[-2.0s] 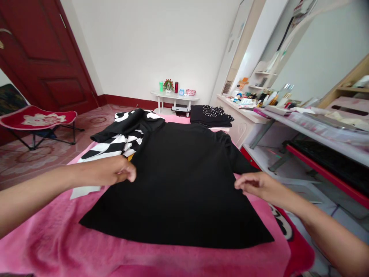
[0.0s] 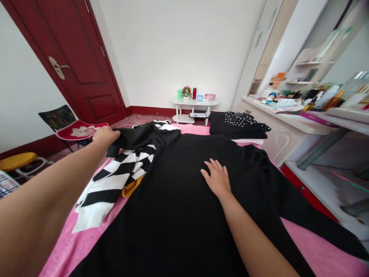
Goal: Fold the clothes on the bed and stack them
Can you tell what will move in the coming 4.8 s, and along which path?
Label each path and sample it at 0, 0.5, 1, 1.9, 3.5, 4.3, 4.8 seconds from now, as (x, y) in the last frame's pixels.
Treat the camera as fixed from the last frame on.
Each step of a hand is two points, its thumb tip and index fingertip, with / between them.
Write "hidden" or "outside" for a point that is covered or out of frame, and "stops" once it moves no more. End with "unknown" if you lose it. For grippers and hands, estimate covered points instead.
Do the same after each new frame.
black long-sleeved top with gold neckline: (193, 196) (197, 205) (189, 208) (207, 206) (215, 183) (213, 180) (213, 188)
left hand: (121, 130)/(112, 133) (188, 181)/(199, 166) (128, 214)/(128, 194) (170, 228)/(164, 223) (195, 169)/(192, 159) (195, 169)/(190, 157) (193, 167)/(187, 156)
right hand: (204, 170)/(205, 162) (210, 168)/(206, 170) (190, 164)/(197, 156) (205, 147)/(207, 138) (211, 142)/(212, 141) (215, 142)/(215, 141) (188, 144)/(192, 140)

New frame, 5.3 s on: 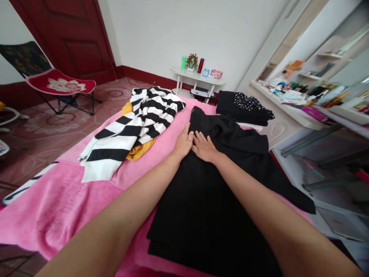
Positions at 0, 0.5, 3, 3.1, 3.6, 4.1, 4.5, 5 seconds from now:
black long-sleeved top with gold neckline: (216, 186) (228, 185) (226, 181) (223, 185) (221, 192) (223, 196) (218, 173) (220, 174)
left hand: (192, 132)/(192, 122) (202, 152)/(198, 140) (204, 149)/(204, 141) (194, 136)/(196, 131) (189, 136)/(190, 131) (189, 136)/(190, 131) (191, 138)/(191, 132) (200, 124)/(190, 116)
right hand: (190, 145)/(192, 134) (205, 204)/(198, 181) (276, 100)/(267, 99) (235, 149)/(224, 129) (248, 195)/(219, 177) (244, 179)/(238, 171) (215, 208)/(208, 197) (213, 159)/(208, 157)

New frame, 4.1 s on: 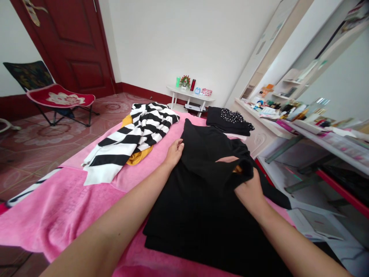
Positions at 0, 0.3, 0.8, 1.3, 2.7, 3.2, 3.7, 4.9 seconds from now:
black long-sleeved top with gold neckline: (210, 192) (208, 176) (209, 176) (211, 167) (207, 183) (212, 184) (210, 185) (204, 188)
left hand: (182, 144)/(183, 140) (184, 145)/(184, 141) (192, 134)/(183, 127) unknown
right hand: (223, 172)/(219, 167) (202, 197)/(197, 191) (202, 162)/(198, 161) (199, 162)/(199, 153) (202, 165)/(202, 158) (257, 186)/(267, 184) (336, 121)/(342, 129) (253, 209)/(240, 192)

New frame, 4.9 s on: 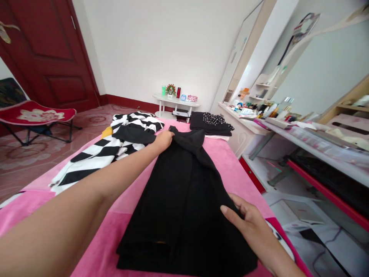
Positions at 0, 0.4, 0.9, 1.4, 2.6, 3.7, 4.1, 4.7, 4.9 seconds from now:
black long-sleeved top with gold neckline: (183, 192) (175, 187) (177, 178) (176, 173) (174, 187) (172, 182) (172, 181) (174, 180) (175, 179)
left hand: (171, 137)/(174, 136) (161, 122)/(166, 122) (180, 137)/(183, 138) (192, 139)/(192, 136) (167, 197)/(171, 176) (129, 131)/(119, 129) (139, 111)/(135, 110) (163, 209)/(169, 211) (174, 232)/(172, 230)
right hand: (221, 206)/(213, 191) (171, 218)/(168, 209) (176, 166)/(179, 156) (178, 165)/(180, 155) (175, 186)/(177, 172) (163, 168)/(166, 159) (168, 164)/(169, 157) (192, 157)/(194, 153) (190, 160)/(193, 152)

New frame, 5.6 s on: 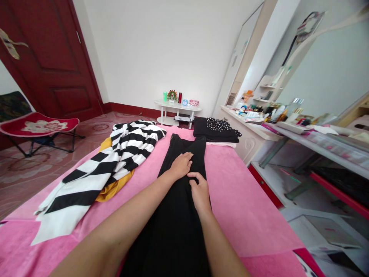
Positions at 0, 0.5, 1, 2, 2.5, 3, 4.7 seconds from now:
black long-sleeved top with gold neckline: (180, 196) (186, 186) (186, 186) (178, 220) (176, 223) (188, 175) (196, 116)
left hand: (193, 160)/(196, 154) (188, 160)/(187, 152) (188, 160)/(186, 151) (161, 210)/(175, 197) (137, 254)/(151, 254) (154, 174)/(156, 178) (173, 118)/(176, 109)
right hand: (193, 181)/(188, 175) (190, 154)/(193, 148) (186, 146)/(187, 142) (204, 216)/(192, 199) (206, 251)/(190, 245) unknown

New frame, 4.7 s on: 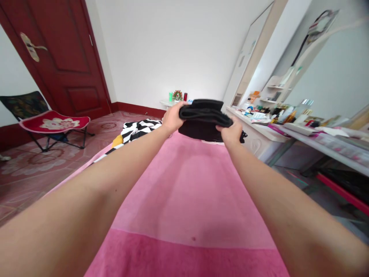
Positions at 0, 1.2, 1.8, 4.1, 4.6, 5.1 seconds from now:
black long-sleeved top with gold neckline: (205, 115) (193, 158) (194, 159) (201, 172) (208, 170) (219, 184)
left hand: (183, 117)/(186, 109) (183, 178)/(190, 170) (175, 169)/(181, 162) (192, 171)/(191, 165) (182, 159)/(175, 154) (190, 167)/(186, 165)

